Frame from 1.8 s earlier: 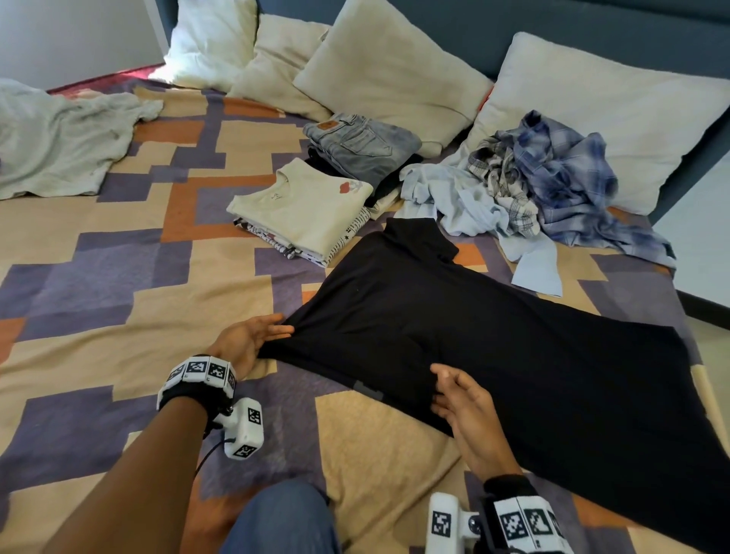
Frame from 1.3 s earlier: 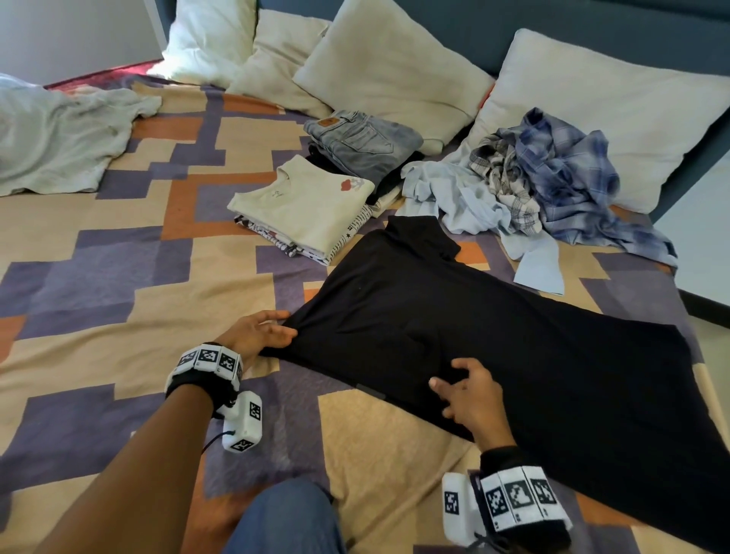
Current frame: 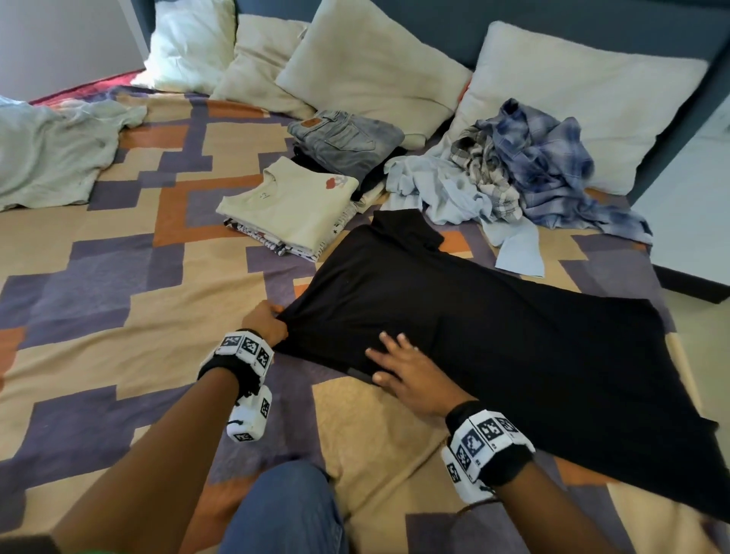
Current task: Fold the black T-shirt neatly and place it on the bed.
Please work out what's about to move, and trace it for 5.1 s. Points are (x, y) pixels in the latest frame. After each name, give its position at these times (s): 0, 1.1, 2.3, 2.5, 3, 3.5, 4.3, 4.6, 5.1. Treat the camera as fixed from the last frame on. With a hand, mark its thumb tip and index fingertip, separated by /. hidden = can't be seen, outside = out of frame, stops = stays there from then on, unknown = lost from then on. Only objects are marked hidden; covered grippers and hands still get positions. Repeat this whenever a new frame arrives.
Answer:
black T-shirt: (485, 348) (484, 347) (484, 345) (498, 344) (485, 371) (472, 365) (466, 364) (469, 370) (455, 357)
left hand: (286, 334)/(280, 317) (441, 283)/(444, 271) (421, 250)/(421, 238) (418, 247)/(423, 239) (369, 315)/(386, 306) (424, 340)/(427, 322) (416, 336)/(427, 334) (480, 364)/(487, 343) (500, 401)/(522, 361)
right hand: (376, 374)/(371, 345) (611, 335)/(612, 320) (635, 298)/(642, 301) (656, 297)/(675, 312) (713, 416)/(701, 404) (696, 445)/(689, 421) (626, 417)/(623, 409) (669, 409)/(666, 399) (692, 374)/(696, 384)

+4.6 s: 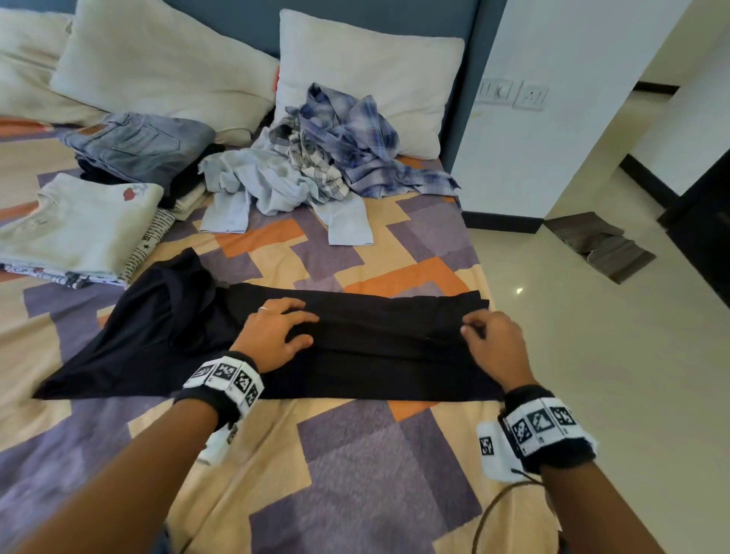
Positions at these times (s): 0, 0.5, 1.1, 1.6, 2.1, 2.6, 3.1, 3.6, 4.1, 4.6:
black T-shirt: (302, 348) (295, 340) (285, 344) (285, 341) (289, 341) (293, 341) (296, 341) (282, 341) (304, 344) (308, 340)
left hand: (311, 340)/(317, 318) (345, 368)/(354, 324) (344, 374)/(369, 332) (346, 379)/(375, 337) (362, 347)/(366, 347) (372, 375)/(413, 349) (382, 376)/(421, 348) (356, 389)/(409, 371) (185, 350)/(173, 331) (193, 324)/(189, 322)
right hand: (464, 328)/(463, 320) (485, 293)/(491, 300) (467, 349)/(496, 348) (483, 347)/(495, 351) (487, 354)/(499, 353) (472, 296)/(490, 313) (486, 291)/(499, 288) (479, 354)/(505, 348) (296, 366)/(297, 332) (250, 348)/(256, 333)

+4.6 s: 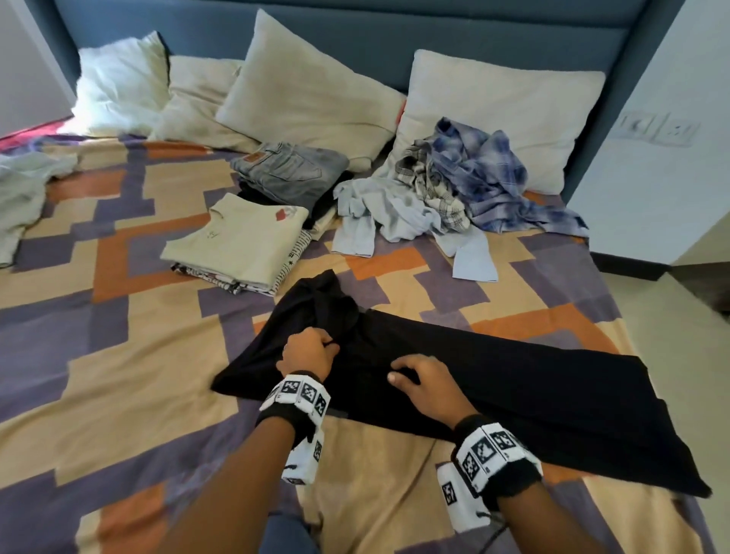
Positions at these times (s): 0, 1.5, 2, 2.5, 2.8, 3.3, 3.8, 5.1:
black T-shirt: (445, 377) (412, 378) (414, 373) (417, 380) (431, 374) (439, 375) (447, 382) (459, 384)
left hand: (336, 343)/(331, 340) (264, 274)/(273, 272) (264, 280)/(281, 281) (260, 307)/(300, 293) (262, 307)/(293, 295) (278, 286)/(279, 274) (334, 341)/(330, 300) (383, 393)/(359, 324)
right hand: (389, 375)/(391, 360) (318, 384)/(300, 370) (317, 345)/(310, 351) (299, 355)/(306, 352) (378, 316)/(376, 305) (394, 327)/(391, 325) (390, 338)/(395, 315) (407, 374)/(404, 335)

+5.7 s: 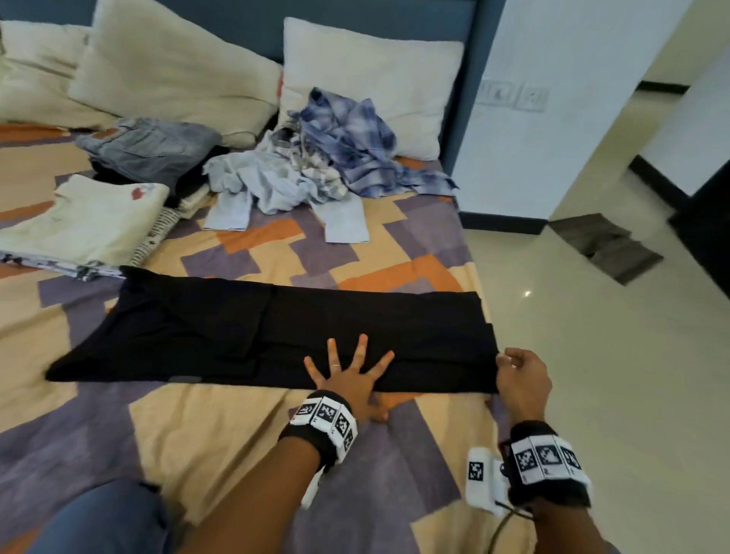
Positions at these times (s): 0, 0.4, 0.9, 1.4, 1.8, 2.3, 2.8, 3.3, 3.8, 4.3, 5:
black T-shirt: (291, 335) (290, 334) (289, 332) (227, 319) (232, 329) (232, 332) (306, 332) (330, 354) (308, 346) (285, 347) (293, 349)
left hand: (392, 414)/(391, 351) (387, 393)/(403, 340) (389, 398)/(408, 352) (255, 308)/(265, 317) (290, 344)/(279, 291) (277, 342)/(259, 307) (361, 358)/(351, 334) (298, 290)/(316, 310) (275, 323)/(272, 324) (237, 328)/(218, 307) (313, 391)/(288, 329)
right hand: (501, 355)/(507, 353) (459, 341)/(483, 338) (461, 321)/(458, 305) (271, 324)/(264, 312) (377, 337)/(377, 345) (352, 335)/(364, 340) (429, 312)/(437, 306) (379, 272)/(382, 252) (355, 333)/(349, 329) (322, 344)/(338, 317) (335, 347)/(345, 327)

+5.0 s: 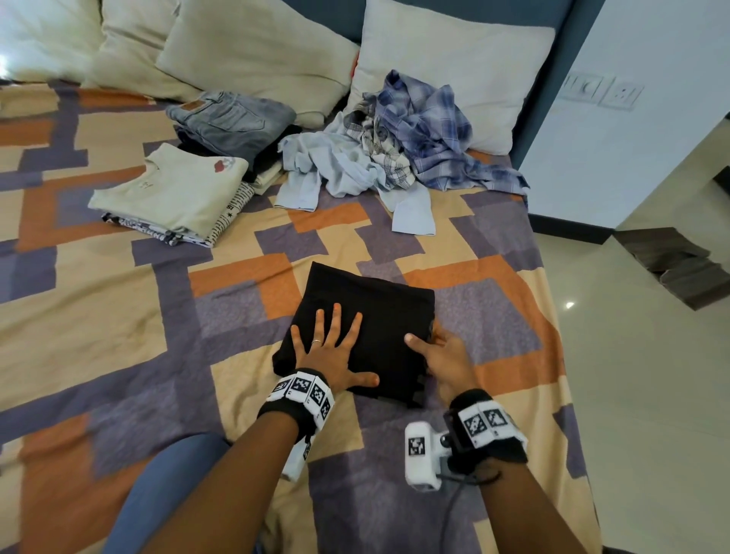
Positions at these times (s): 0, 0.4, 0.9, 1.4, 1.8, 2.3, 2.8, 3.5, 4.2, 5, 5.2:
black T-shirt: (363, 335) (363, 324) (405, 361) (404, 380) (401, 378) (404, 379) (401, 381) (401, 389) (403, 383) (313, 276) (230, 212)
left hand: (379, 378)/(358, 314) (347, 301)/(356, 320) (360, 334)/(377, 351) (359, 404)/(337, 398) (340, 392)/(341, 398) (336, 415)/(341, 419) (339, 415)/(333, 425) (355, 315)/(342, 325) (360, 368)/(342, 367) (259, 260)/(257, 250) (192, 205)/(177, 189)
right hand: (405, 339)/(414, 320) (383, 325)/(398, 291) (404, 426)/(389, 411) (480, 419)/(482, 419) (484, 425)/(477, 438) (479, 435)/(475, 449) (475, 429)/(470, 452) (452, 322)/(460, 336) (442, 376)/(442, 385) (373, 256)/(343, 248) (249, 175)/(249, 174)

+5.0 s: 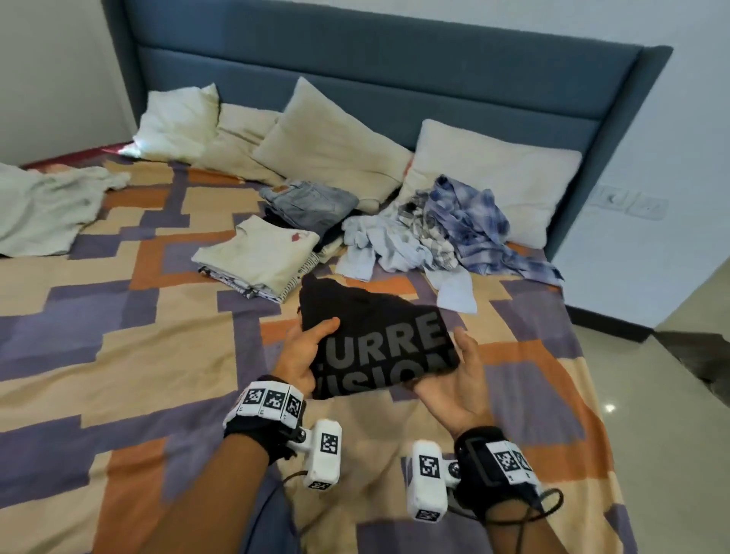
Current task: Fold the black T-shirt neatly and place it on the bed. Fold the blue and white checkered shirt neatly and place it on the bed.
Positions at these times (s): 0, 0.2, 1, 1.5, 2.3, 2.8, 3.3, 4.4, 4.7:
black T-shirt: (379, 340) (311, 278) (265, 254) stops
blue and white checkered shirt: (471, 225) (471, 225) (471, 225) (471, 225) (470, 226) (477, 230) (533, 331) (619, 487) (620, 505)
left hand: (339, 321)/(334, 313) (287, 271)/(275, 257) (262, 267)/(259, 269) (326, 305)/(323, 310) (438, 308)/(432, 276) (437, 305)/(425, 280) (489, 280)/(480, 269) (652, 382)/(603, 293) (615, 335)/(597, 353)
right hand: (448, 329)/(415, 320) (348, 255)/(338, 252) (293, 244)/(330, 235) (369, 300)/(371, 299) (478, 261)/(479, 252) (498, 262)/(498, 257) (687, 191)/(695, 173) (669, 273)/(659, 261) (678, 374)/(682, 316)

